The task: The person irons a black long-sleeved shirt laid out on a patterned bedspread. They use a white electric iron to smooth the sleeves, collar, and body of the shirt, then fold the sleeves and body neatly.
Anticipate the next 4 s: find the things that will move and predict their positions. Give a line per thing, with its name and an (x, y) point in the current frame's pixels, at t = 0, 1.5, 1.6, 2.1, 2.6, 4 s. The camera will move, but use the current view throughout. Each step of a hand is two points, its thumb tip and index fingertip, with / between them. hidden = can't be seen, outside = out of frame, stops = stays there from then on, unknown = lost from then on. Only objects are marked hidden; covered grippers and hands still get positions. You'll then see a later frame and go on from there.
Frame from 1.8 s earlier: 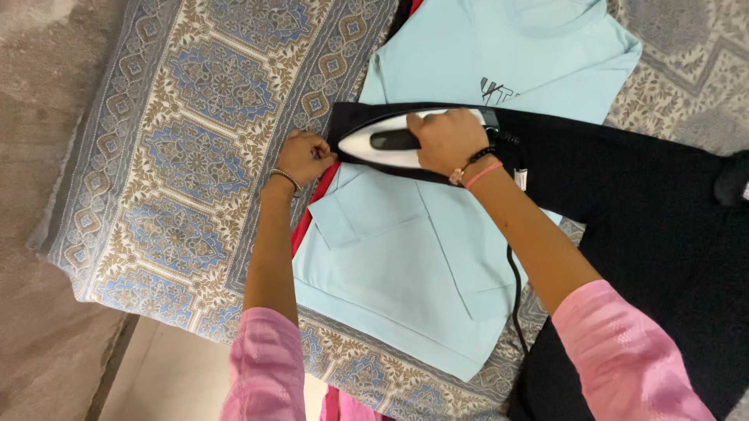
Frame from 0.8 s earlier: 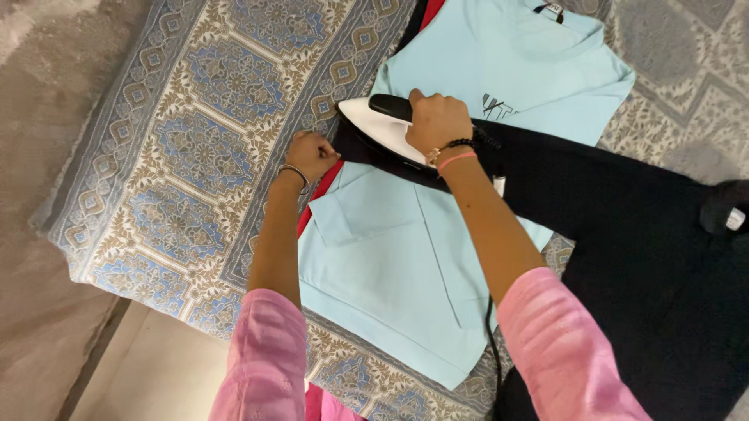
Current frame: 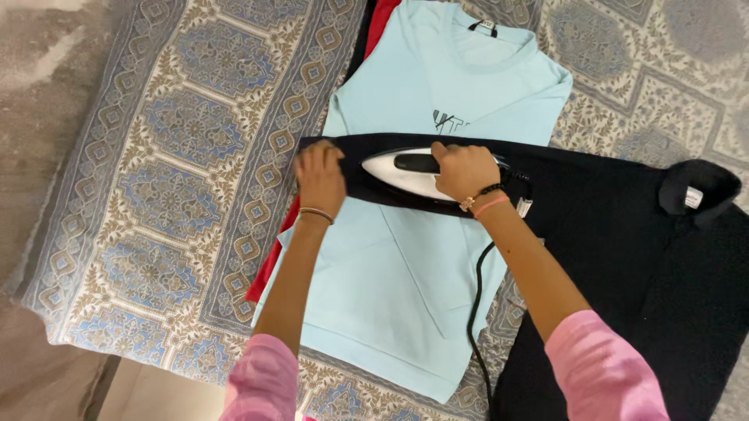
white electric iron: (435, 174) (555, 173) (555, 165) (615, 185) (680, 254) (710, 274)
left hand: (338, 169)/(339, 150) (492, 172)/(480, 140) (490, 174)/(478, 142) (498, 176)/(483, 142) (598, 187)/(622, 158) (687, 202)/(719, 196)
right hand: (446, 168)/(442, 157) (569, 170)/(576, 160) (579, 166)/(585, 151) (631, 189)/(646, 179) (690, 273)/(705, 258) (710, 281)/(739, 278)

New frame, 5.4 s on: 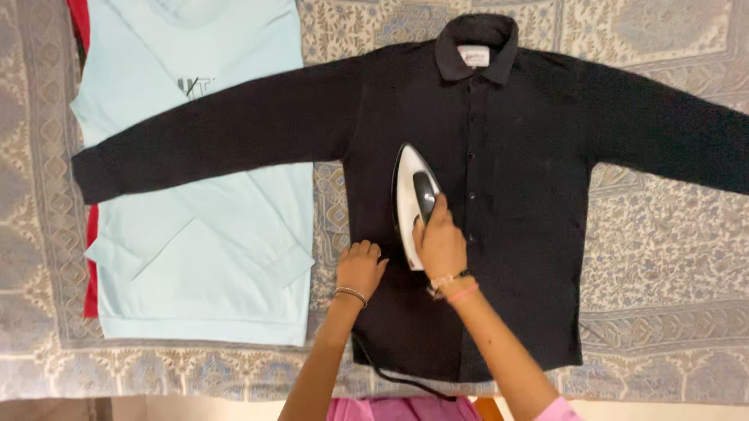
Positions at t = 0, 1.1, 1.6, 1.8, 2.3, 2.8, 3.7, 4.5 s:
white electric iron: (418, 207) (393, 292) (384, 323) (389, 349) (444, 287) (438, 317) (520, 306) (513, 318)
left hand: (384, 259)/(376, 254) (361, 330)/(347, 329) (351, 330)/(344, 333) (349, 330)/(347, 331) (392, 346)/(400, 322) (395, 341)/(399, 320) (470, 325)/(465, 289) (469, 350)/(468, 286)
right hand: (417, 220)/(444, 193) (397, 303)/(407, 276) (390, 334)/(396, 308) (392, 370)/(394, 337) (441, 300)/(462, 280) (440, 328)/(460, 307) (520, 316)/(546, 297) (508, 332)/(528, 310)

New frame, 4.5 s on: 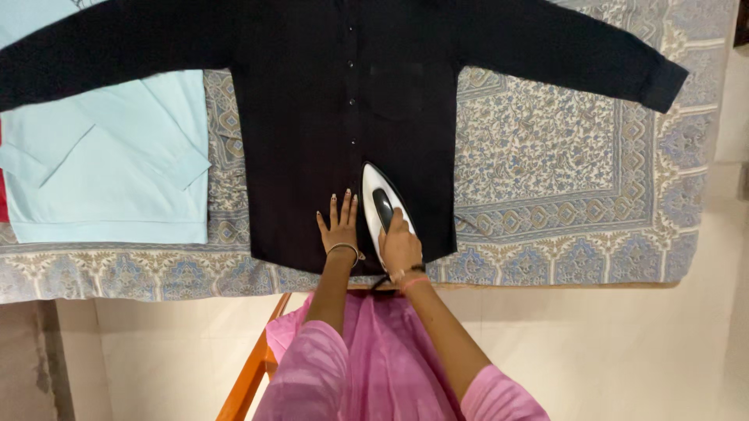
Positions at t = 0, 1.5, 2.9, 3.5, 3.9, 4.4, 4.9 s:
white electric iron: (386, 215) (433, 93) (406, 2) outside (416, 38) (435, 4) (445, 13)
left hand: (362, 258)/(354, 195) (382, 101)/(385, 86) outside outside outside (410, 47)/(406, 10) (414, 48)/(411, 12)
right hand: (383, 228)/(400, 207) (438, 93)/(462, 70) (411, 4)/outside (392, 0)/outside (418, 45)/(442, 33) (443, 10)/outside (454, 11)/outside

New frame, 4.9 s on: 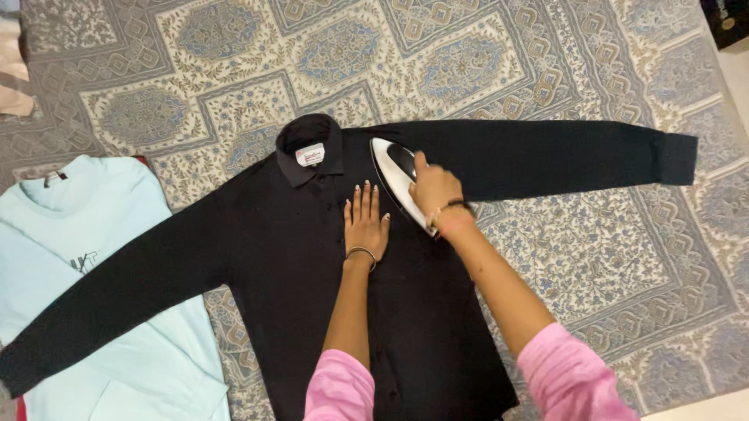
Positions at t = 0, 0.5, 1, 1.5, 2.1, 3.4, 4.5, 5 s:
white electric iron: (406, 185) (503, 175) (567, 156) (605, 153) (672, 151) (697, 138) (597, 130) (520, 143)
left hand: (388, 215)/(374, 186) (408, 208)/(390, 183) (478, 192)/(457, 169) (524, 181)/(501, 152) (569, 172)/(547, 133) (609, 170)/(603, 133) (499, 169)/(484, 143) (414, 196)/(390, 174)
right hand: (413, 181)/(422, 164) (514, 172)/(517, 151) (577, 157)/(584, 139) (619, 152)/(628, 136) (688, 155)/(707, 137) (717, 144)/(730, 130) (607, 129)/(615, 110) (531, 144)/(535, 123)

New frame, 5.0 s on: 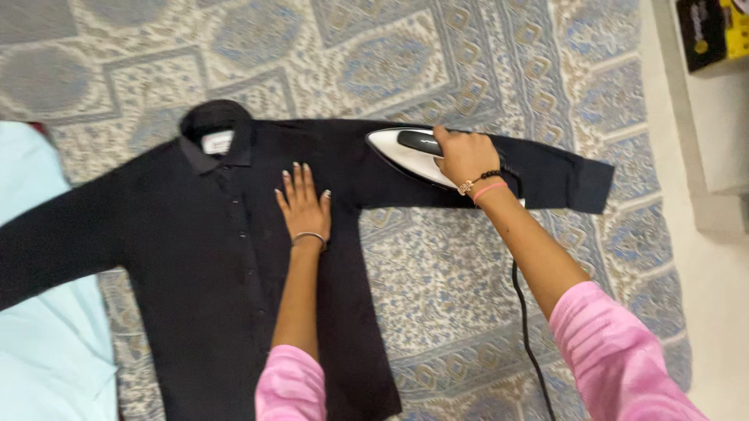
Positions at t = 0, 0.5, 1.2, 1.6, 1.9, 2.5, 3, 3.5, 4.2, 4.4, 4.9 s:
white electric iron: (426, 156) (363, 152) (343, 153) (332, 143) (314, 234) (341, 267) (368, 250) (381, 285) (333, 307) (336, 336) (271, 351)
left hand: (327, 192)/(304, 167) (308, 197)/(285, 175) (287, 206)/(265, 182) (283, 209)/(272, 183) (282, 208)/(270, 183) (315, 267)/(303, 237) (332, 311)/(321, 283) (336, 343)/(323, 315) (329, 377)/(302, 351) (308, 359)/(293, 336) (255, 383)/(230, 364)
right hand: (436, 159)/(442, 138) (377, 149)/(377, 131) (354, 156)/(346, 144) (340, 144)/(346, 126) (318, 238)/(336, 219) (343, 275)/(361, 251) (370, 255)/(390, 244) (385, 289)/(408, 273) (335, 316)/(351, 303) (341, 346)/(356, 332) (272, 366)/(288, 341)

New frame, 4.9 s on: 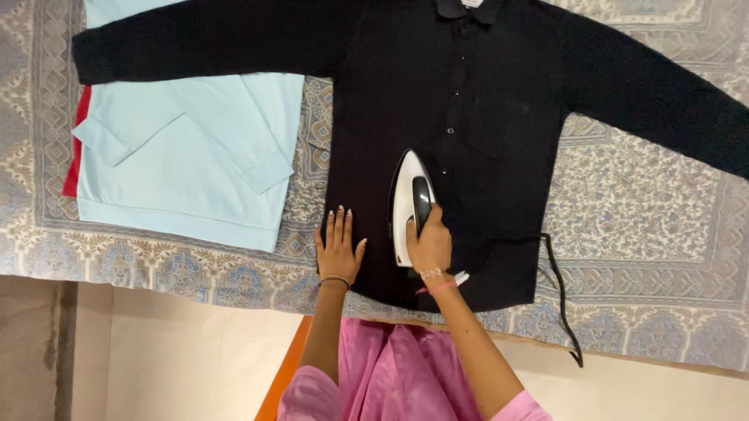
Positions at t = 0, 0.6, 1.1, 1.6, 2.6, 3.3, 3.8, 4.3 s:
white electric iron: (414, 208) (369, 228) (388, 125) (402, 71) (332, 29) (253, 36) (184, 22) (127, 41)
left hand: (362, 239)/(347, 212) (325, 199)/(327, 175) (348, 137)/(346, 114) (357, 47)/(354, 12) (277, 40)/(252, 7) (183, 63)/(146, 40) (112, 78)/(74, 64) (113, 90)/(74, 81)
right hand: (412, 221)/(434, 205) (366, 245)/(385, 229) (389, 133)/(412, 122) (402, 72)/(426, 63) (346, 29)/(353, 14) (269, 29)/(265, 15) (197, 19)/(190, 2) (134, 37)/(122, 21)

